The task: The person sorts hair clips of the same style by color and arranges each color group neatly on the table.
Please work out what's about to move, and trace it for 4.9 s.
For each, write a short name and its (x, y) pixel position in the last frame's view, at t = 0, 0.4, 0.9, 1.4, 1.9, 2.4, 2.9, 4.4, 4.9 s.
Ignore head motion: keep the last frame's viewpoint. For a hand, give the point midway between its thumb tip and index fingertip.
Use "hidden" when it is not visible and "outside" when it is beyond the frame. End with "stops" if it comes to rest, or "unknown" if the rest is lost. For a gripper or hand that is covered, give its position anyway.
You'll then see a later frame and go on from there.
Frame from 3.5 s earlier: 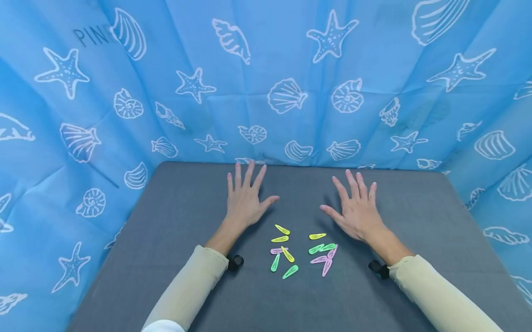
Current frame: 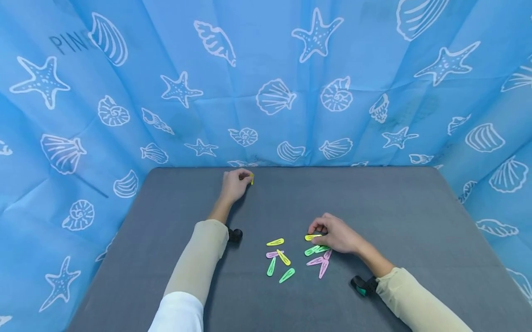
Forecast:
yellow hair clip: (312, 237) (312, 237) (311, 239) (313, 222) (283, 195) (264, 180) stops
right hand: (315, 238) (315, 239) (317, 240) (314, 222) (287, 189) (268, 175) (265, 173) (282, 239) (285, 243)

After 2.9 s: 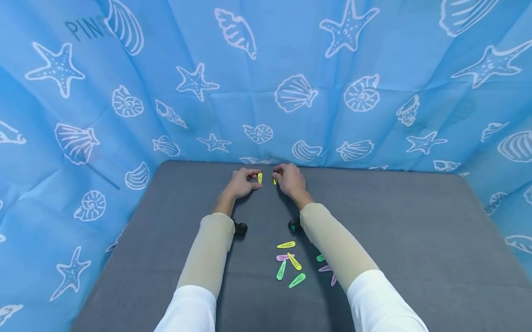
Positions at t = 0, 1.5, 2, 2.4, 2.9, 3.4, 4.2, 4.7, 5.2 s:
yellow hair clip: (287, 245) (287, 245) (286, 248) (287, 243) (292, 238) (283, 218) (263, 202) stops
right hand: (278, 172) (294, 243) (297, 247) (300, 244) (297, 234) (288, 216) (268, 198) (264, 196) (271, 201)

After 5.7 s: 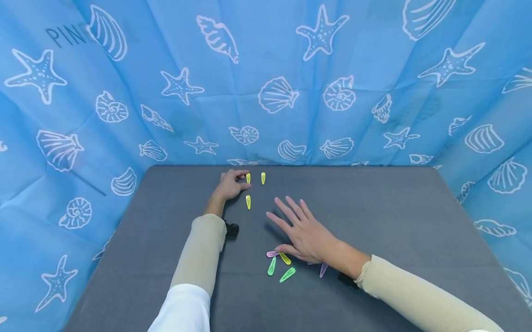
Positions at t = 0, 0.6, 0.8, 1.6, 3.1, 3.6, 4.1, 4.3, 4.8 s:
yellow hair clip: (285, 258) (285, 258) (284, 257) (285, 240) (263, 199) stops
right hand: (276, 231) (286, 258) (288, 264) (290, 248) (267, 194) (266, 195) (275, 189) (284, 190) (309, 202)

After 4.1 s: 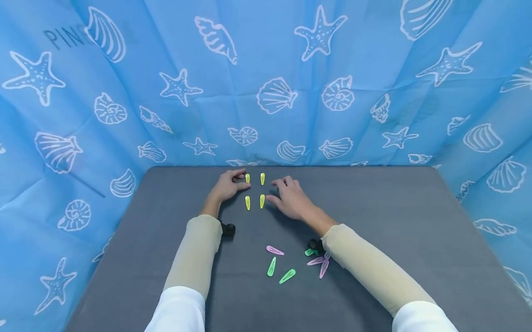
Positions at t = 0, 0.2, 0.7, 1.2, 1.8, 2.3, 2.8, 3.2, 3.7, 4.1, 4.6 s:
green hair clip: (310, 252) (310, 252) (310, 252) (310, 252) (310, 252) (312, 250) (312, 247) (315, 236) (303, 214) (287, 186) (284, 181)
left hand: (253, 176) (248, 171) (254, 176) (266, 214) (282, 258) (282, 269) stops
right hand: (275, 189) (284, 190) (308, 203) (320, 226) (319, 243) (319, 250) (321, 248) (319, 234) (308, 209) (293, 182) (289, 176)

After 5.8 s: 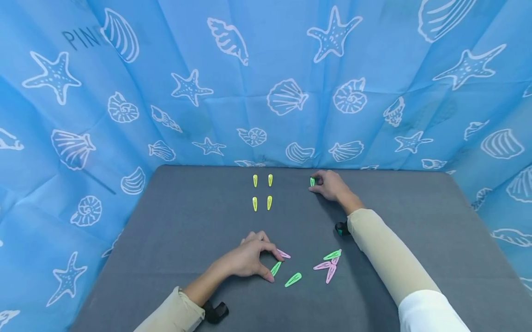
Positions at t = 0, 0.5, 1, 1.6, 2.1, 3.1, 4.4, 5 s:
green hair clip: (276, 268) (271, 269) (276, 250) (281, 201) (295, 186) (296, 181) stops
left hand: (284, 272) (280, 271) (281, 246) (288, 203) (302, 181) (305, 169) (311, 259) (300, 281)

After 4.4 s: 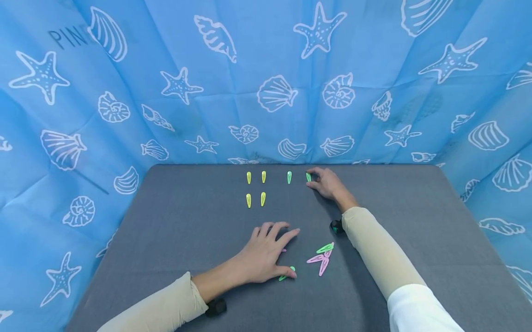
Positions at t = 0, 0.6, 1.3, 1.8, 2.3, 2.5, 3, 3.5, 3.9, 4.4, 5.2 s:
green hair clip: (288, 274) (290, 270) (293, 254) (288, 207) (289, 196) stops
green hair clip: (325, 248) (325, 248) (325, 248) (325, 248) (325, 248) (325, 248) (325, 248) (325, 248) (325, 248) (330, 253) (314, 227)
left hand: (304, 252) (294, 274) (295, 252) (297, 199) (295, 191) (295, 191) (304, 183) (329, 221) (336, 239) (330, 253) (318, 227)

